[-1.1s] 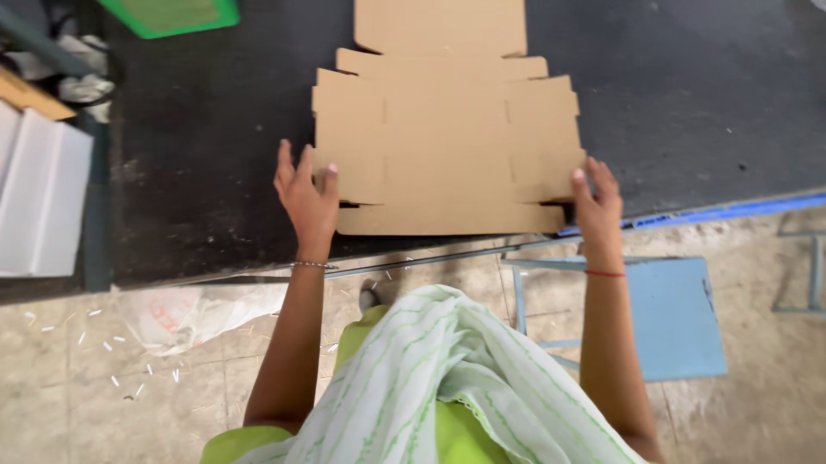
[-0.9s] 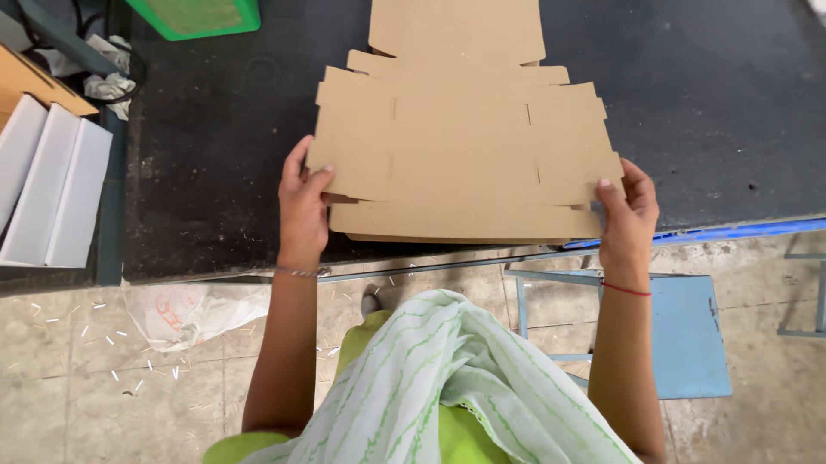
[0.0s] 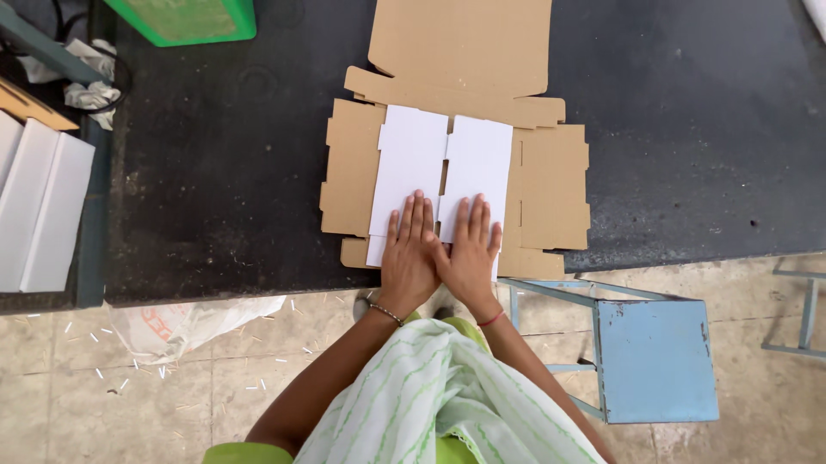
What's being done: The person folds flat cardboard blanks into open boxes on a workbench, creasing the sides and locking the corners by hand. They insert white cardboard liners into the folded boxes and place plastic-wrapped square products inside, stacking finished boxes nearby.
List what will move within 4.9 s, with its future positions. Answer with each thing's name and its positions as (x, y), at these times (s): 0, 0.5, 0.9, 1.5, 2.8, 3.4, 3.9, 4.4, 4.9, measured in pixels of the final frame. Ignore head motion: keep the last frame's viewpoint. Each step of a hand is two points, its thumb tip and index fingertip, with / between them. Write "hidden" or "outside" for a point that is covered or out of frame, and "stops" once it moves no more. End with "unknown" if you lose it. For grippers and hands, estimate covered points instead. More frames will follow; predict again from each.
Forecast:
left hand: (444, 244)/(423, 201) (397, 115)/(376, 107) (407, 104)/(403, 116) (412, 134)/(414, 108) (301, 207)/(320, 202) (390, 278)/(398, 244) (400, 262)/(398, 230) (316, 123)/(342, 110) (374, 51)/(417, 67)
right hand: (432, 236)/(470, 200) (530, 135)/(515, 141) (513, 144)/(529, 122) (501, 153)/(528, 122) (593, 248)/(564, 238) (454, 313)/(456, 288) (446, 297)/(435, 266) (468, 253)/(458, 246) (467, 257)/(455, 247)

